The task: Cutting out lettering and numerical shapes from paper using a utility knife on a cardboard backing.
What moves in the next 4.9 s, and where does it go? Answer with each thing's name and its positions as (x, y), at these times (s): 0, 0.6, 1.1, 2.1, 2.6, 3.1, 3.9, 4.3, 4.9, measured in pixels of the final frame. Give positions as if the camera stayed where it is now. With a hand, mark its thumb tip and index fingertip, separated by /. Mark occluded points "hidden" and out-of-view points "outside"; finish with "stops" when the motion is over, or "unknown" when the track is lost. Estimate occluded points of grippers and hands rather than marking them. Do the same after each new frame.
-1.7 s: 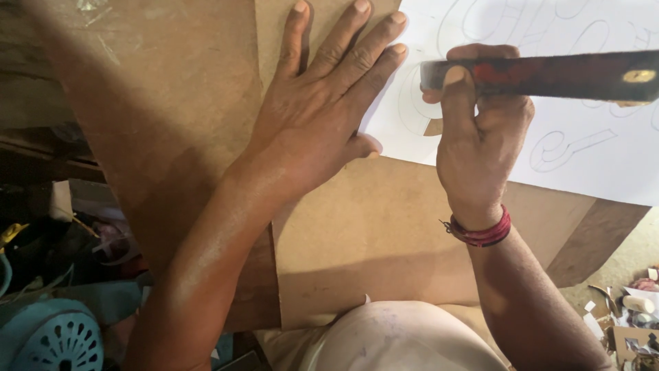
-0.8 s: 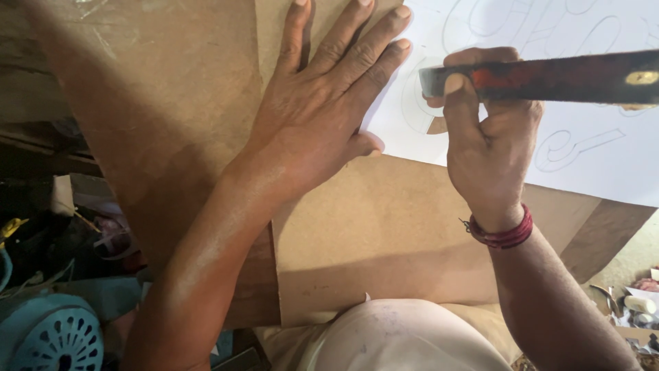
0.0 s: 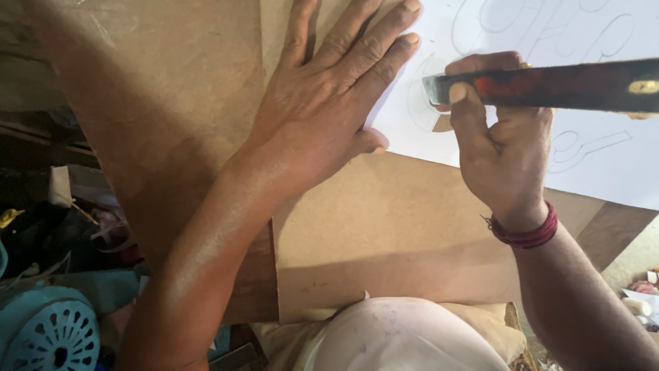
utility knife with red and black handle: (544, 87) (535, 88) (529, 89) (524, 96) (529, 109) (551, 129) (540, 131) (542, 144) (601, 88)
white paper sheet with pencilled lettering: (546, 88) (540, 88) (533, 88) (523, 83) (531, 87) (543, 92) (529, 99) (535, 98) (580, 72)
left hand: (382, 143)/(413, 45) (381, 146)/(411, 47) (377, 145)/(402, 45) (375, 144)/(401, 42) (379, 143)/(408, 37) (375, 144)/(403, 40) (383, 138)/(410, 40) (384, 140)/(414, 33) (411, 164)/(432, 67)
right hand: (463, 86)/(450, 79) (451, 95)/(450, 89) (452, 100)/(446, 89) (452, 115)/(446, 106) (463, 120)/(450, 109) (475, 120)/(468, 113) (468, 122)/(460, 118) (463, 135)/(452, 130) (513, 86)/(502, 75)

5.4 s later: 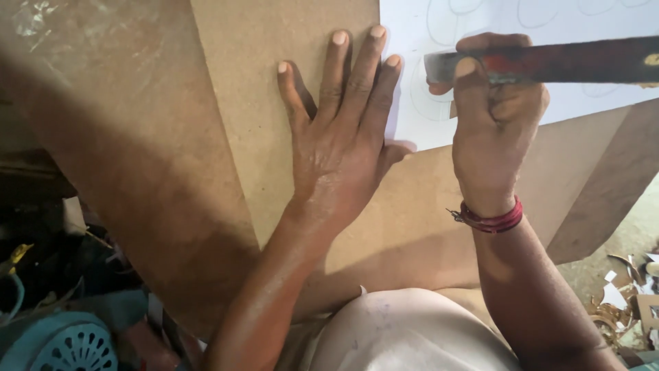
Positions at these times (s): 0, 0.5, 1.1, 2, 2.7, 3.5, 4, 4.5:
utility knife with red and black handle: (543, 64) (524, 67) (515, 75) (497, 79) (487, 87) (476, 98) stops
white paper sheet with pencilled lettering: (525, 41) (510, 48) (506, 52) (490, 54) (477, 57) (454, 67) (449, 72) (446, 77)
left hand: (405, 153)/(391, 62) (396, 126)/(393, 58) (396, 126)/(391, 60) (394, 132)/(378, 56) (388, 134)/(374, 60) (377, 138)/(360, 54) (374, 136)/(358, 62) (371, 132)/(351, 69)
right hand: (464, 63)/(453, 56) (454, 67)/(440, 68) (452, 75)/(435, 73) (436, 84)/(426, 84) (433, 93)/(423, 90) (427, 108)/(420, 110) (422, 110)/(416, 101) (423, 114)/(417, 109)

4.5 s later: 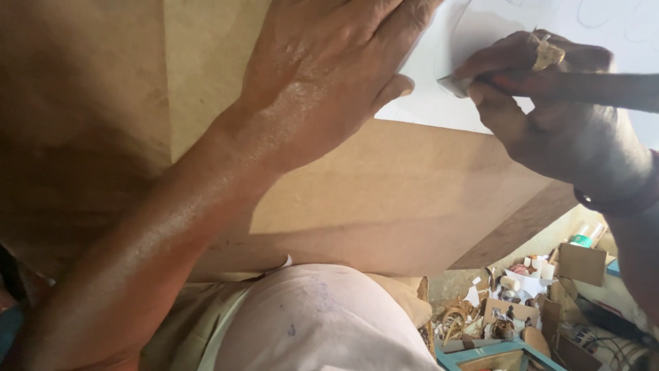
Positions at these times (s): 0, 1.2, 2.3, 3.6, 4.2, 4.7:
utility knife with red and black handle: (551, 87) (557, 132) (592, 131) (560, 127) (571, 101) (575, 96)
white paper sheet with pencilled lettering: (546, 43) (497, 53) outside outside (650, 55) (644, 56)
left hand: (402, 88)/outside (402, 84)/outside (397, 108)/outside (416, 108)/outside (412, 116)/outside (414, 116)/outside
right hand: (472, 87)/(466, 78) (474, 105)/(470, 93) (511, 106)/(513, 88) (498, 103)/(498, 84) (493, 74)/(499, 59) (497, 71)/(497, 62)

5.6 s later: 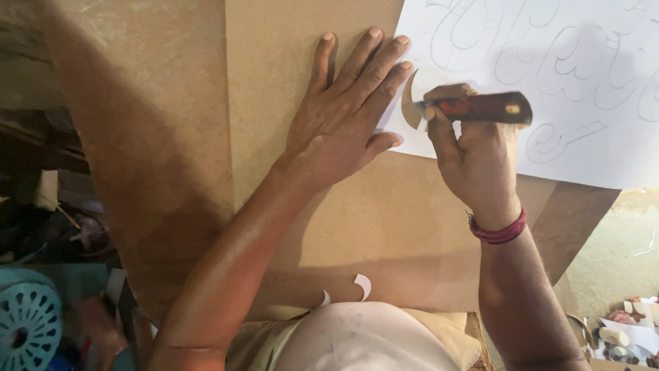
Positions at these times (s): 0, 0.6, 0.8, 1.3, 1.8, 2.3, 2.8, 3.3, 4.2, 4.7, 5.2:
utility knife with red and black handle: (476, 108) (581, 200) (592, 198) (605, 181) (602, 179) (584, 161) (478, 101) (473, 94) (468, 91) (485, 101) (474, 87)
white paper sheet with pencilled lettering: (535, 75) (546, 58) (549, 49) (545, 38) (501, 47) (476, 53) (462, 64) (453, 68) (446, 71) (460, 60) (459, 62)
left hand: (397, 147)/(406, 64) (385, 146)/(395, 79) (379, 155)/(386, 89) (387, 166)/(390, 106) (381, 204)/(373, 159) (375, 154)/(349, 72) (375, 145)/(348, 72) (375, 145)/(348, 70) (378, 143)/(350, 68) (376, 145)/(349, 70) (376, 145)/(348, 74)
right hand: (434, 109)/(430, 102) (531, 178)/(538, 172) (545, 174)/(551, 169) (557, 156)/(560, 152) (562, 156)/(560, 155) (545, 142)/(538, 142) (415, 98)/(417, 97) (411, 94)/(412, 93) (405, 101)/(409, 109) (419, 102)/(418, 100) (411, 89)/(413, 91)

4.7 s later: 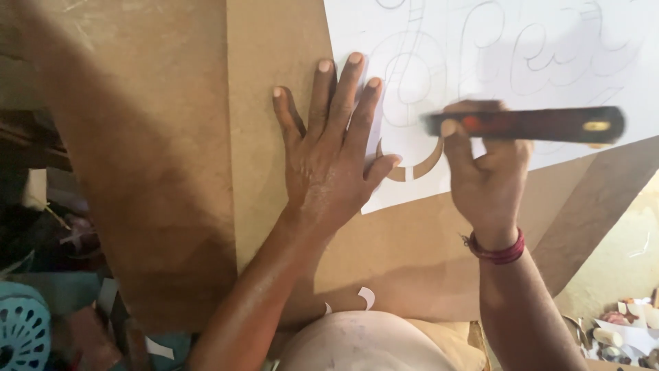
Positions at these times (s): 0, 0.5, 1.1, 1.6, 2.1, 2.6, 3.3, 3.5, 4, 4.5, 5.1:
utility knife with red and black handle: (523, 125) (511, 109) (504, 115) (545, 120) (497, 61) (484, 63) (475, 61) (478, 63) (550, 59) (527, 64) (511, 79)
white paper sheet with pencilled lettering: (496, 78) (495, 80) (486, 84) (524, 61) (502, 88) (490, 82) (484, 87) (486, 85) (513, 75) (510, 80) (491, 86)
left hand: (394, 161)/(373, 82) (394, 161)/(371, 87) (395, 160)/(371, 82) (392, 158)/(366, 71) (385, 157)/(371, 65) stops
right hand: (447, 120)/(447, 119) (441, 107)/(442, 109) (437, 120)/(440, 118) (461, 125)/(463, 115) (430, 78)/(428, 72) (426, 79)/(422, 71) (422, 72)/(422, 59) (421, 75)/(421, 62) (467, 74)/(473, 66) (449, 78)/(452, 72) (438, 83)/(431, 85)

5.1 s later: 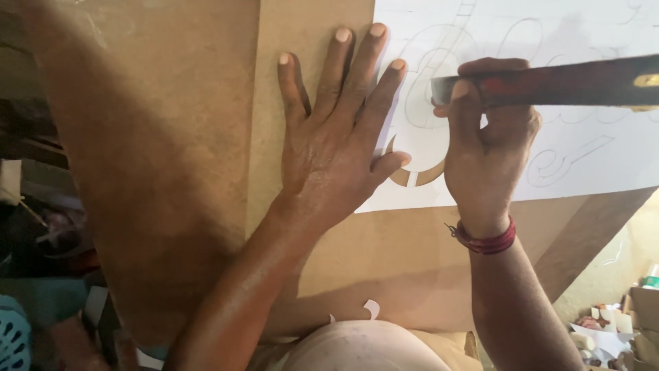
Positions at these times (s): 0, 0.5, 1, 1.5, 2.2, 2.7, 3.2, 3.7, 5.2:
utility knife with red and black handle: (546, 85) (534, 86) (530, 79) (526, 72) (514, 82) (514, 98) (585, 74) (549, 77) (532, 85)
white paper sheet with pencilled lettering: (520, 91) (516, 92) (515, 94) (510, 94) (511, 95) (508, 92) (540, 82) (540, 84) (518, 95)
right hand: (464, 86)/(457, 88) (457, 92)/(449, 92) (455, 93)/(451, 93) (451, 96)/(451, 95) (450, 106)/(456, 99) (449, 107)/(447, 90) (493, 94)/(499, 78) (461, 80)/(464, 71) (447, 89)/(443, 82)

